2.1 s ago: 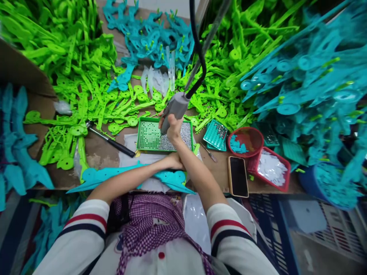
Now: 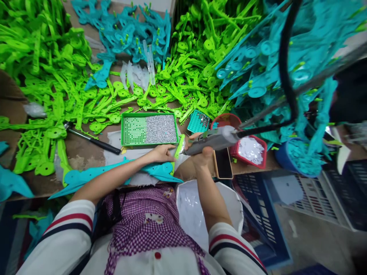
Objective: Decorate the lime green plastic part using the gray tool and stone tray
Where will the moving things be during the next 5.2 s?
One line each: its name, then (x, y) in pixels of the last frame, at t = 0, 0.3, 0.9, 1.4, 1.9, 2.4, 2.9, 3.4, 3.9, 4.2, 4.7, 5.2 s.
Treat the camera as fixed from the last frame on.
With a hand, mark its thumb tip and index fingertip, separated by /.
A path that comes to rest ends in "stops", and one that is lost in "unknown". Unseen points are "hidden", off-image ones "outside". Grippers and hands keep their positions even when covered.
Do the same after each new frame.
gray hanging electric screwdriver: (212, 141) (231, 152) (220, 145) (201, 120) (135, 100) stops
lime green plastic limb: (179, 147) (179, 147) (177, 153) (177, 155) (178, 149) (178, 150) (176, 154) (177, 153) (177, 151) (180, 156) (180, 156) (179, 153)
teal plastic bow body: (119, 173) (118, 172) (122, 172) (123, 170) (131, 168) (129, 170) (128, 172) (132, 170) (127, 169) (129, 173) (132, 177) (133, 175)
left hand: (177, 161)/(176, 148) (178, 164)/(174, 158) (176, 164)/(173, 159) (175, 164)/(172, 158) (177, 163)/(171, 159) (175, 163)/(171, 156) (173, 162)/(169, 159) (174, 164)/(171, 159) (160, 180)/(167, 162) (160, 182)/(170, 168) (165, 190)/(177, 182) (166, 186)/(174, 178)
right hand: (210, 149)/(190, 134) (218, 152)/(193, 136) (199, 146)/(183, 139) (167, 115)/(170, 115) (177, 158)/(180, 156) (177, 158)/(180, 156) (178, 148)/(175, 140) (172, 155)/(174, 139) (172, 156)/(178, 138) (179, 157)/(187, 145) (177, 166)/(177, 163) (176, 154)/(172, 156)

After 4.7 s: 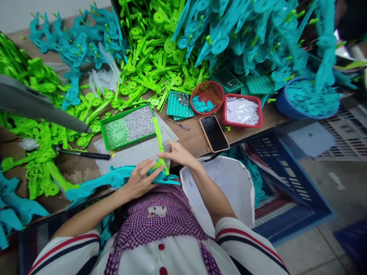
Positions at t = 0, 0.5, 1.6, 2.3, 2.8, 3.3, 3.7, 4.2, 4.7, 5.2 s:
lime green plastic limb: (160, 144) (158, 141) (147, 130) (142, 130) (147, 132) (151, 135) (155, 139) (148, 136) (150, 125) (160, 122)
teal plastic bow body: (119, 176) (117, 174) (120, 167) (114, 168) (114, 170) (114, 168) (114, 168) (113, 165) (111, 163) (111, 163)
left hand: (159, 179)/(164, 169) (156, 176)/(157, 166) (156, 169)/(154, 150) (135, 164)/(138, 155) (130, 167)/(137, 161) (130, 167)/(136, 164) (130, 167)/(136, 163) (132, 163)/(137, 157) (146, 155)/(144, 131) (148, 145)/(149, 140)
right hand: (156, 154)/(160, 151) (153, 143)/(154, 146) (143, 136)/(151, 136) (138, 134)/(148, 135) (144, 135)/(148, 135) unknown

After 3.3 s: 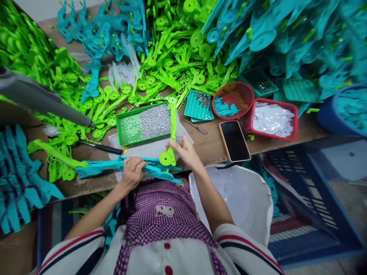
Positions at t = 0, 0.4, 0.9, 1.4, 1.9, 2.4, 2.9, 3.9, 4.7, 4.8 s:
lime green plastic limb: (167, 137) (171, 141) (164, 138) (167, 126) (178, 124) (184, 122) (186, 124) (188, 124) (182, 124) (184, 124)
left hand: (141, 166)/(147, 163) (141, 165)/(147, 162) (143, 161)/(149, 155) (160, 157)/(160, 131) (162, 146)/(164, 141) (161, 146)/(164, 143) (159, 147)/(162, 146) (165, 151)/(161, 134) (169, 140)/(169, 134) (170, 141)/(170, 130)

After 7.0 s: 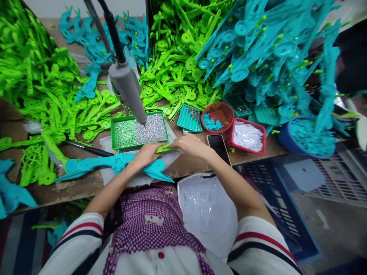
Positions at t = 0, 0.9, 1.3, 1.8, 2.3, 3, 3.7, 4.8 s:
lime green plastic limb: (169, 147) (171, 145) (178, 144) (179, 143) (175, 145) (177, 146) (178, 148) (185, 145)
left hand: (161, 154)/(167, 143) (164, 151)/(167, 144) (164, 150)/(168, 146) (163, 152)/(166, 148) (164, 156)/(165, 148) (165, 157)/(163, 149) (161, 155)/(164, 149) (157, 145)/(155, 151)
right hand: (175, 146)/(169, 148) (174, 149)/(165, 147) (181, 153)/(177, 149) (176, 155)/(170, 149) (173, 150)/(168, 149) (177, 154)/(172, 152) (180, 143)/(184, 147) (189, 138)/(189, 145)

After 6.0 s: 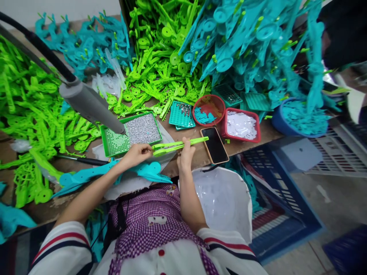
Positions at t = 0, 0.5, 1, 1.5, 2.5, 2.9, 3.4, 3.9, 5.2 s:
lime green plastic limb: (179, 145) (176, 144) (176, 146) (177, 148) (166, 146) (161, 148) stops
thin metal pick tool: hidden hidden hidden hidden hidden (162, 144) (154, 146) (152, 145) hidden
left hand: (150, 153)/(150, 156) (147, 151)/(151, 152) (147, 150)/(152, 146) (148, 153)/(148, 156) (144, 154)/(144, 159) (142, 155)/(142, 160) (141, 155)/(141, 159) (139, 159)/(145, 159) (145, 151)/(140, 155)
right hand: (185, 135)/(182, 143) (184, 135)/(182, 145) (182, 136)/(182, 146) (186, 140)/(182, 143) (181, 159)/(184, 166) (160, 148)/(156, 147) (159, 150)/(156, 149) (159, 149)/(157, 149) (161, 148)/(160, 147)

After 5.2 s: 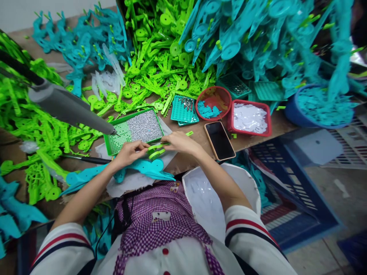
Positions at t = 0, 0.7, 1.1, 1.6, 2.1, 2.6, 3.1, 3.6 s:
lime green plastic limb: (162, 147) (161, 146) (161, 146) (163, 144) (169, 142) stops
left hand: (147, 149)/(142, 153) (143, 148)/(154, 145) (145, 148)/(153, 146) (144, 148)/(152, 147) (148, 154)/(155, 153) stops
right hand: (164, 146)/(162, 145) (165, 146)/(161, 146) (165, 147)/(161, 147) (163, 149)/(160, 147) (166, 152)/(161, 148) (172, 150)/(162, 149) (167, 146)/(164, 143) (174, 135)/(177, 136)

